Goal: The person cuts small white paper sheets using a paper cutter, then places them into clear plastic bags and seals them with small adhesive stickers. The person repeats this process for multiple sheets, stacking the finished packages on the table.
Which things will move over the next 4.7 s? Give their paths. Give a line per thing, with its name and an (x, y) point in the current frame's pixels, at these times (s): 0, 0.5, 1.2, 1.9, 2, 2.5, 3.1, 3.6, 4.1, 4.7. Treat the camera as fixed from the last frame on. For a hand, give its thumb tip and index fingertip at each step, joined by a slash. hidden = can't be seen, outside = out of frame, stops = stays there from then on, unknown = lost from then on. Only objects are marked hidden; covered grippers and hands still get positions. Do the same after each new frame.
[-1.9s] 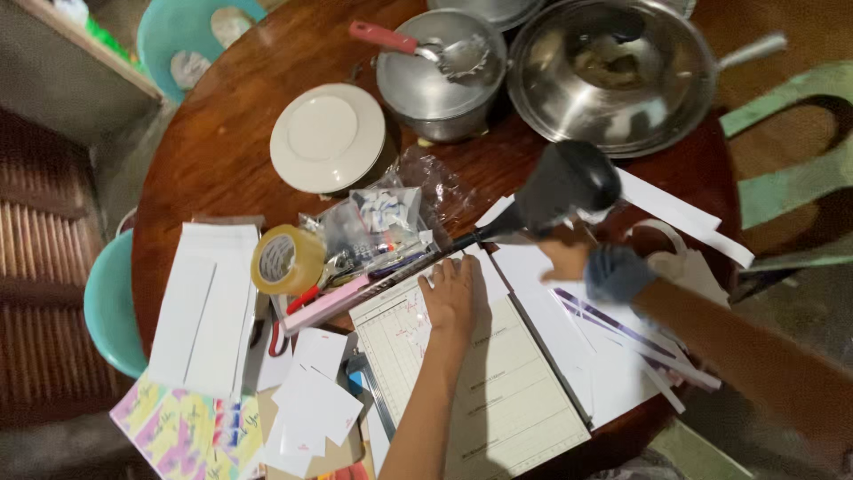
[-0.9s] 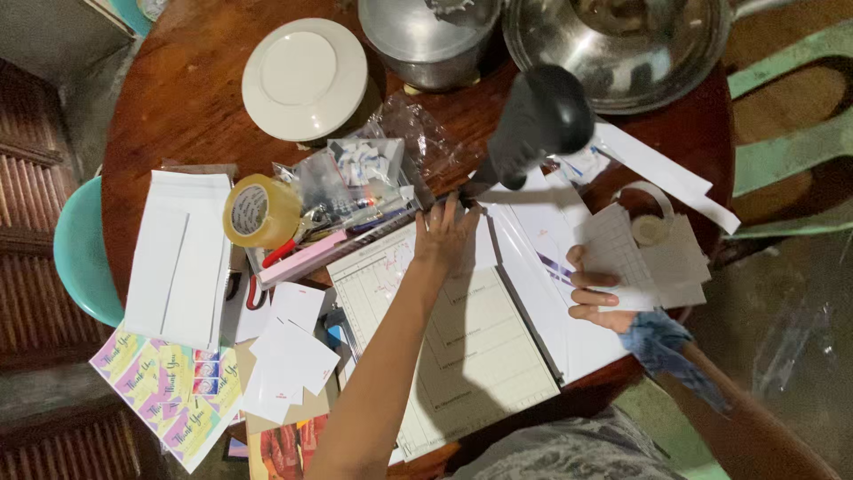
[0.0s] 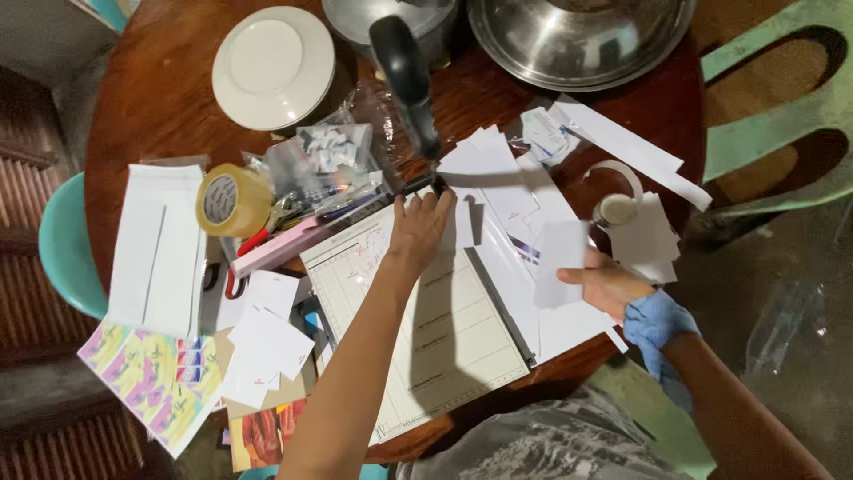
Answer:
small stack of white cut cards: (561, 264) (542, 273) (461, 333) (412, 367) (413, 366) (435, 349) (435, 336) (418, 347) (396, 356) (396, 356)
white cut paper piece: (456, 224) (372, 282) (384, 367) (337, 415) (327, 421) hidden hidden hidden hidden hidden
long white paper strip: hidden hidden hidden hidden hidden (455, 272) (455, 272) (475, 244) (467, 295) (429, 248)
left hand: (427, 228)/(446, 193) (369, 282)/(368, 251) (371, 367)/(370, 345) (318, 395)/(339, 360) (311, 398)/(336, 362) (400, 380)/(386, 342) (391, 369)/(375, 335) (389, 383)/(367, 352) (420, 339)/(389, 303) (386, 263)/(366, 245)
right hand: (562, 275)/(550, 248) (544, 287)/(542, 292) (438, 372)/(441, 345) (379, 427)/(386, 399) (388, 413)/(401, 393) (426, 356)/(424, 346) (432, 364)/(437, 324) (493, 275)/(511, 250) (515, 322)/(512, 295) (489, 225)/(497, 224)

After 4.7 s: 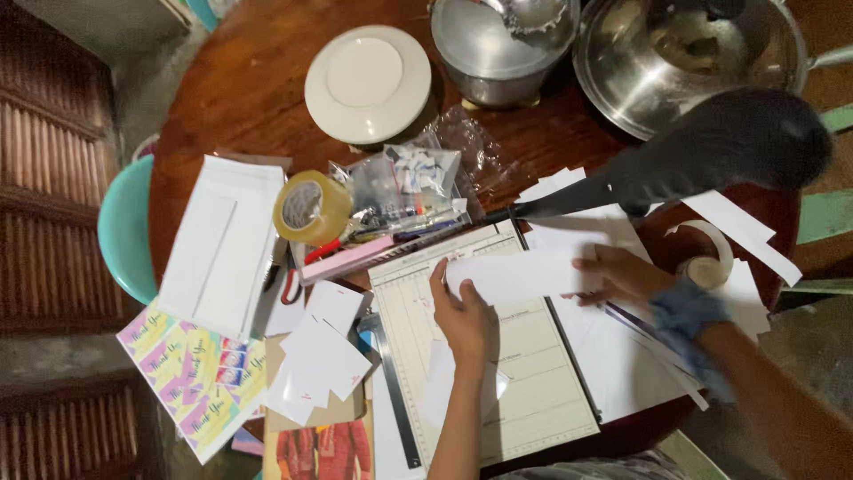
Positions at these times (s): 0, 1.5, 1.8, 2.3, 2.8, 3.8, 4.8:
black paper cutter blade arm: (693, 153) (693, 153) (693, 153) (693, 153) (693, 153) (698, 260) (618, 136)
long white paper strip: (520, 275) (529, 244) (525, 244) (517, 251) (524, 247) (536, 247) (479, 249)
left hand: (467, 282)/(446, 260) (520, 266)/(523, 252) (516, 274)/(522, 250) (491, 276)/(459, 248) (505, 278)/(501, 244) (521, 272)/(521, 252) (513, 264)/(517, 250)
right hand: (577, 259)/(574, 260) (579, 225)/(576, 232) (576, 229)/(573, 236) (571, 229)/(568, 226) (569, 229)/(573, 231) (805, 306)/(702, 212) (570, 206)/(553, 198)

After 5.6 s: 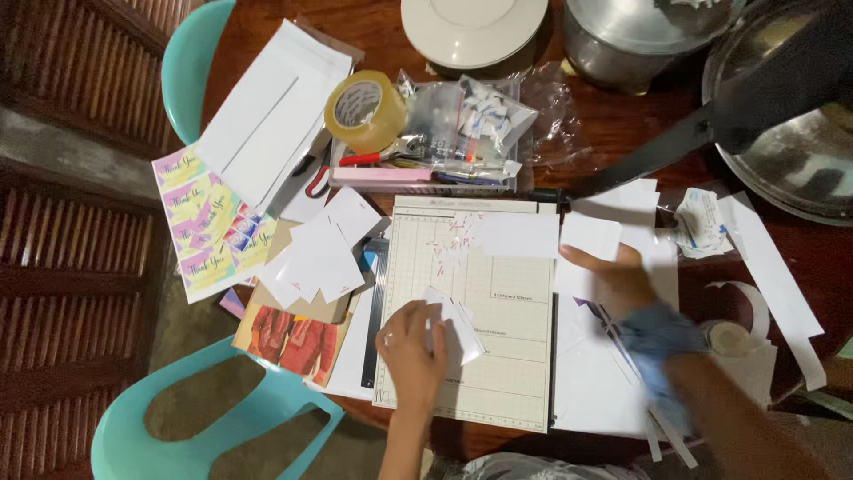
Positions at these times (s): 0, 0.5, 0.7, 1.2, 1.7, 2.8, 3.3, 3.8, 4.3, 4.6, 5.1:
small stack of white cut cards: (453, 333) (429, 349) (429, 349) (429, 349) (429, 349) (492, 324) (567, 360) (501, 322) (494, 327) (498, 326) (400, 273)
long white paper strip: (517, 235) (516, 246) (517, 247) (506, 250) (486, 278) hidden hidden hidden hidden hidden hidden
bunch of glossy white cards: (586, 253) (579, 266) (579, 264) (564, 271) (516, 299) (560, 362) (582, 392) hidden hidden hidden hidden
left hand: (437, 326)/(429, 308) (524, 303)/(515, 267) (526, 312)/(521, 275) (480, 253)/(490, 237) (470, 291)/(478, 285) (465, 354)/(451, 330) (535, 384)/(532, 360) (468, 332)/(476, 323) (480, 339)/(480, 318) (482, 340)/(484, 320) (391, 284)/(379, 250)
right hand: (568, 260)/(571, 253) (560, 269)/(567, 256) (566, 271)/(564, 254) (568, 269)/(574, 262) (514, 297)/(521, 288) (549, 368)/(569, 347) (569, 381)/(584, 363) (485, 340)/(537, 330) (472, 343)/(501, 312) (486, 336)/(488, 332) (441, 285)/(431, 256)

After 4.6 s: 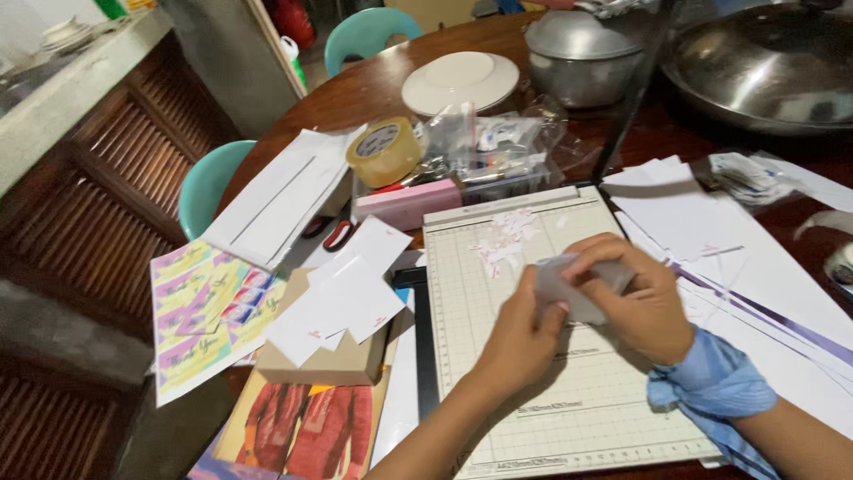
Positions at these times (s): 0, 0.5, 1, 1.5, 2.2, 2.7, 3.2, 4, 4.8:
small stack of white cut cards: (580, 287) (418, 272) (459, 260) stops
tiny white sticker with red print: hidden hidden hidden (517, 249) (626, 284) (594, 262) (588, 261) (579, 273) (590, 270)
left hand: (566, 306)/(556, 280) (407, 284)/(387, 246) (437, 264)/(412, 238) (426, 258)/(410, 243) (553, 328)/(561, 326) (596, 260)/(587, 281) (583, 262)/(582, 268) (580, 275)/(585, 275) (585, 274)/(594, 272)
right hand: (570, 288)/(570, 270) (478, 274)/(456, 242) (538, 250)/(525, 229) (519, 256)/(521, 254) (633, 284)/(620, 279) (607, 280)/(594, 258) (598, 271)/(593, 258) (594, 289)/(589, 270) (604, 291)/(596, 269)

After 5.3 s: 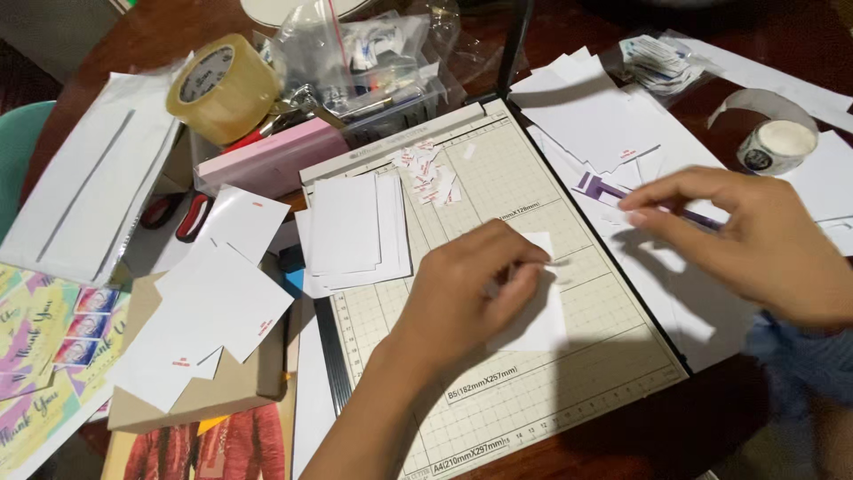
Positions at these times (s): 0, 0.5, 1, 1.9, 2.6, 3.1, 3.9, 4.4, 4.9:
single white card: (530, 296) (530, 296) (530, 296) (524, 278) (556, 310) (721, 51) hidden hidden hidden
single white card: hidden hidden hidden hidden hidden (361, 328) (519, 317) stops
tiny white sticker with red print: (554, 264) (585, 299) (578, 275) (539, 336) hidden hidden hidden hidden hidden
pile of labeled white cards: (586, 109) (586, 109) (586, 109) (586, 109) (586, 109) (586, 109) (559, 107) (560, 102) (565, 96)
left hand: (533, 266)/(536, 264) (567, 306)/(571, 288) (580, 286)/(557, 281) (536, 337)/(519, 352) (436, 292)/(414, 268) (354, 307)/(359, 291) (524, 371)/(515, 371) (523, 373)/(518, 358) (515, 377)/(514, 355)
right hand: (629, 222)/(624, 211) (608, 286)/(597, 305) (594, 290)/(588, 283) (587, 380)/(554, 349) (590, 431)/(566, 368) (806, 57)/(807, 37) (545, 150)/(612, 108) (568, 128)/(605, 102) (568, 111)/(606, 90)

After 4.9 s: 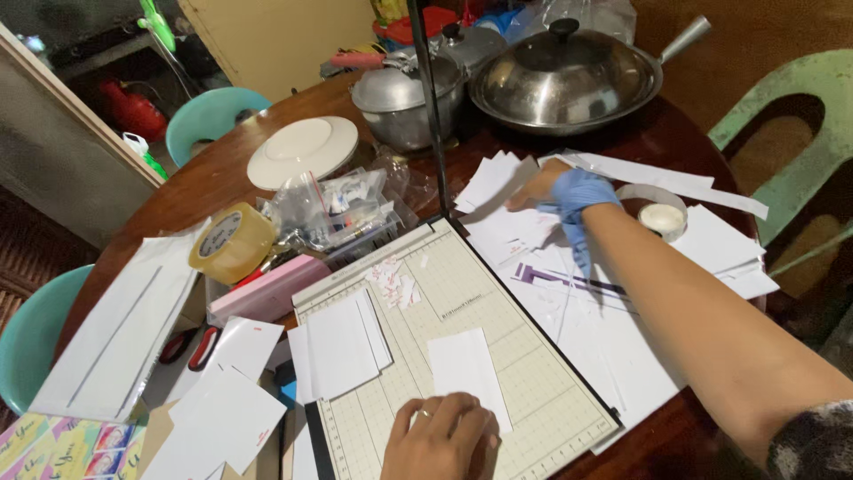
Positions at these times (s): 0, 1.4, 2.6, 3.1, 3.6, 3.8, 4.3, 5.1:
single white card: (468, 377) (445, 457) (445, 457) (445, 457) (445, 457) (445, 457) (445, 457) hidden
pile of labeled white cards: (504, 197) (433, 348) (464, 348) (450, 356) (457, 355) (460, 354) (457, 321) (485, 314)
left hand: (485, 440)/(482, 419) (436, 374)/(410, 328) (437, 383)/(390, 329) (428, 384)/(425, 320) (428, 358)/(391, 317) (425, 359)/(402, 323) (410, 338)/(371, 302) (465, 331)/(455, 304)
right hand: (507, 208)/(537, 188) (472, 341)/(435, 288) (496, 355)/(493, 269) (501, 345)/(484, 319) (497, 344)/(482, 290) (487, 346)/(481, 278) (487, 311)/(487, 259) (482, 315)/(484, 276)

